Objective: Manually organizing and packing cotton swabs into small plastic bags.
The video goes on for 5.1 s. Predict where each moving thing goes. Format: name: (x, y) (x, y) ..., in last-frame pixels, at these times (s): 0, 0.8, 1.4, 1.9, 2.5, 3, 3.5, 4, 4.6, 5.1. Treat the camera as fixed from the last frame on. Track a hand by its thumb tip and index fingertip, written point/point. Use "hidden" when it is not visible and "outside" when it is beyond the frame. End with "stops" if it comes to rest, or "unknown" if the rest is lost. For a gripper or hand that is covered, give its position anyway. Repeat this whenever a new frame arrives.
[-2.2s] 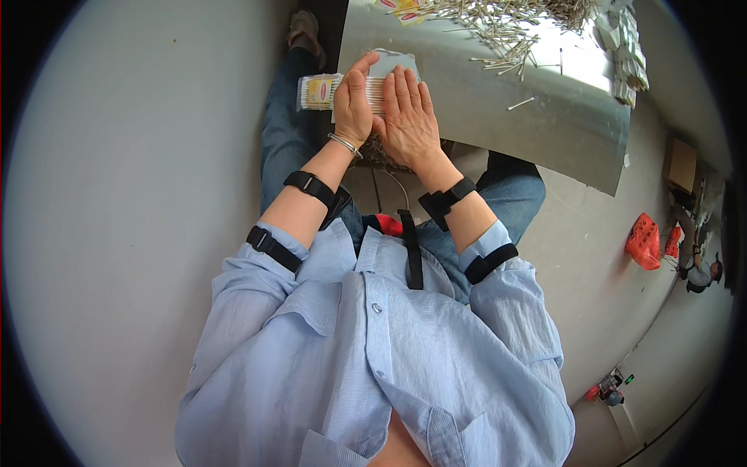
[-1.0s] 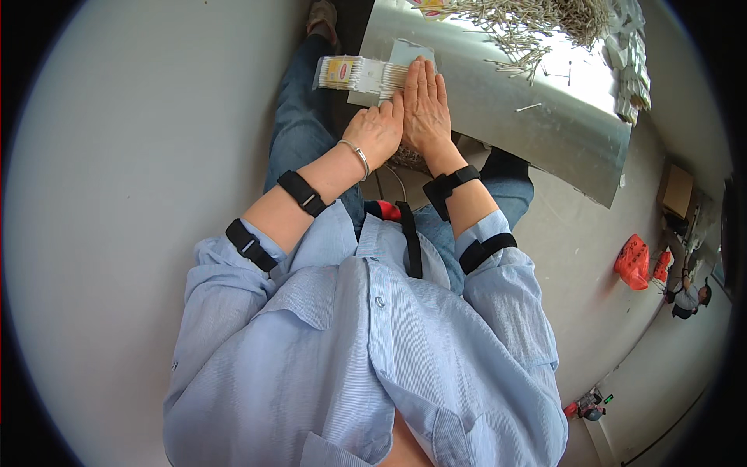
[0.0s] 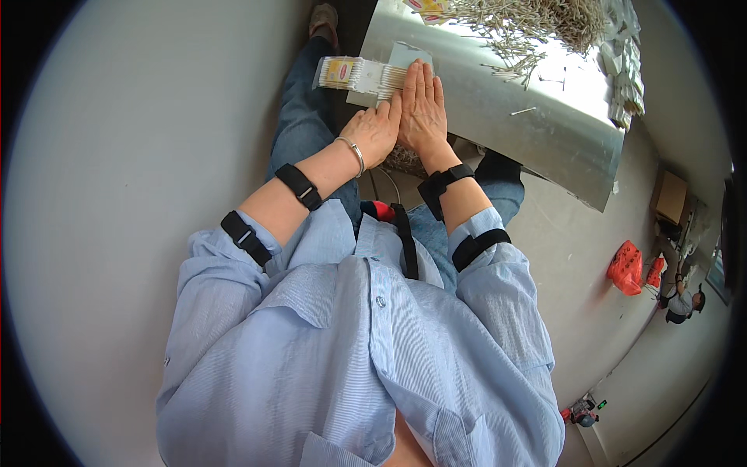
left hand: (384, 130)/(394, 93) (383, 132)/(395, 94) (383, 132)/(393, 90) (383, 132)/(394, 92) (381, 132)/(392, 83) (383, 130)/(391, 78) (391, 142)/(396, 71) (394, 142)/(394, 70) (393, 63)/(391, 58) (407, 44)/(409, 32)

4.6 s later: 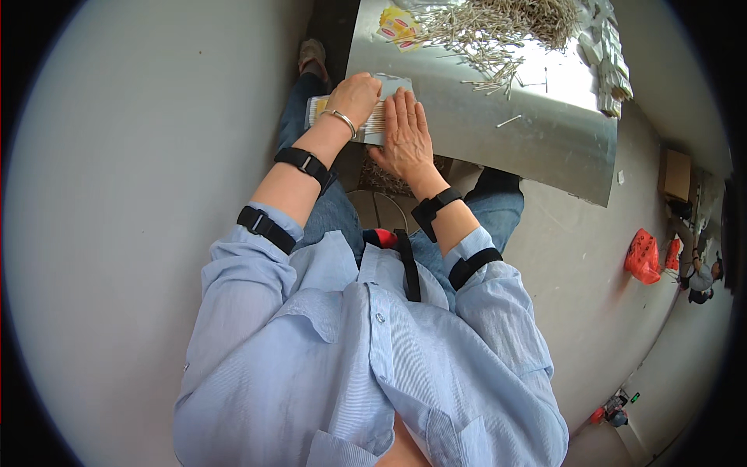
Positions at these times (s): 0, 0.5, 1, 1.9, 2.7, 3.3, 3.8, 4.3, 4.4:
left hand: (378, 94)/(376, 89) (387, 74)/(388, 61) (368, 105)/(374, 82) (357, 100)/(374, 85) (384, 115)/(385, 95) (373, 131)/(381, 101) (378, 150)/(380, 107) stops

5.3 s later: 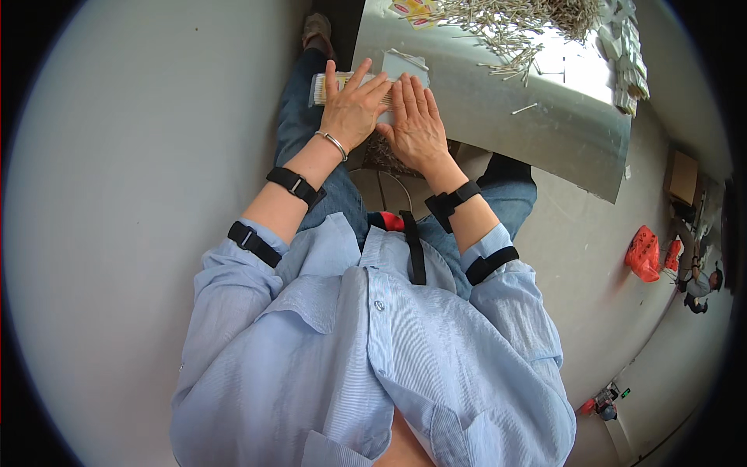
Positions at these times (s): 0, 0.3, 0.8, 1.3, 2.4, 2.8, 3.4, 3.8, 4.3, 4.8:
clear plastic swab bag with yellow label: (327, 88) (327, 88) (338, 93) (344, 94) (349, 94) (345, 94) (339, 90) (333, 85) stops
aligned row of cotton swabs: (388, 96) (388, 95) (383, 96) (358, 94) (354, 94) (350, 94) (344, 91) (340, 89) stops
small bunch of cotton swabs: (407, 60) (407, 60) (407, 60) (407, 60) (407, 60) (407, 60) (408, 57) (409, 77) (411, 102) (412, 105)
single cotton swab: (525, 109) (525, 109) (525, 109) (525, 109) (525, 109) (525, 109) (525, 109) (525, 109) (523, 85) (467, 57)
left hand: (384, 107)/(391, 83) (375, 90)/(369, 62) (318, 64)/(335, 79) (324, 69)/(339, 86) (326, 67)/(338, 82) (322, 68)/(344, 80) (320, 65)/(333, 78) (370, 87)/(372, 66) (400, 105)/(401, 99) (405, 107)/(405, 100)
right hand: (377, 124)/(397, 83) (379, 126)/(400, 84) (376, 127)/(397, 85) (348, 125)/(369, 82) (363, 80)/(378, 55) (352, 82)/(364, 57) (421, 63)/(430, 47) (419, 94)/(420, 87) (496, 73)/(516, 89) (464, 71)/(464, 62)

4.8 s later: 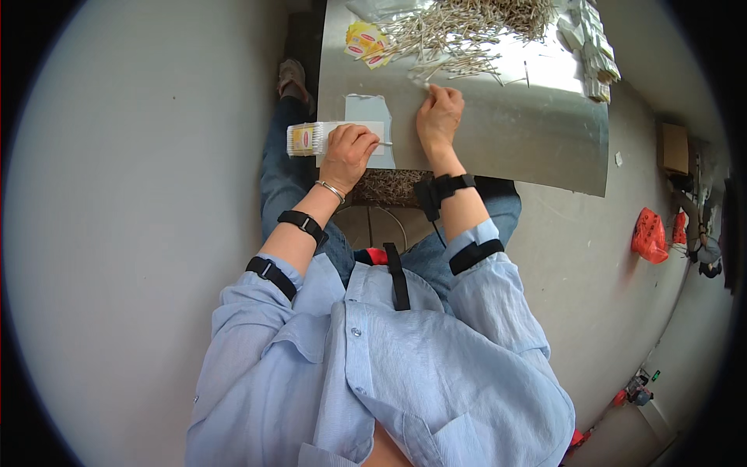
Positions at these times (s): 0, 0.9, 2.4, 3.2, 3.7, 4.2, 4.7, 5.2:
small bunch of cotton swabs: (381, 144) (374, 128) (380, 135) (375, 135) stops
left hand: (376, 146)/(375, 140) (378, 143)/(368, 116) (368, 144)/(352, 107) (353, 144)/(351, 106) (341, 140)/(335, 102) (364, 140)/(359, 106) (385, 147)/(357, 104) (373, 142)/(343, 100)
right hand: (429, 98)/(428, 89) (396, 131)/(389, 122) (424, 116)/(428, 112) (415, 153)/(412, 148) (410, 142)/(411, 136) (398, 130)/(395, 127) (403, 120)/(399, 115) (399, 123)/(395, 116)

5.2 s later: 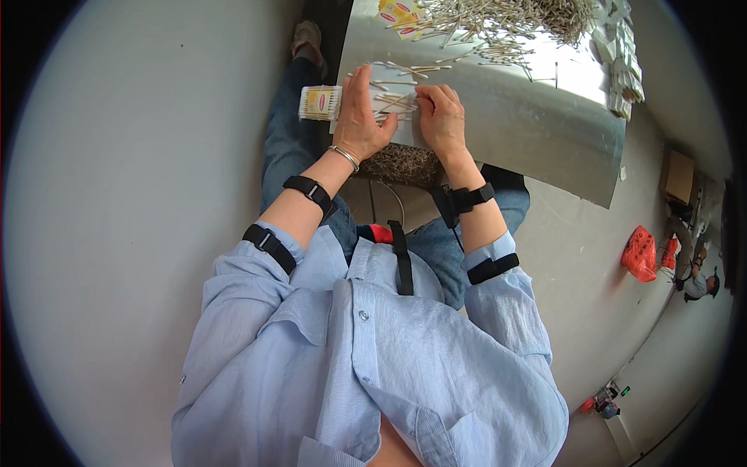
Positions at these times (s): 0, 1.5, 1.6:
right hand: (421, 99)/(418, 92) (403, 117)/(413, 115) (398, 123)/(409, 120)

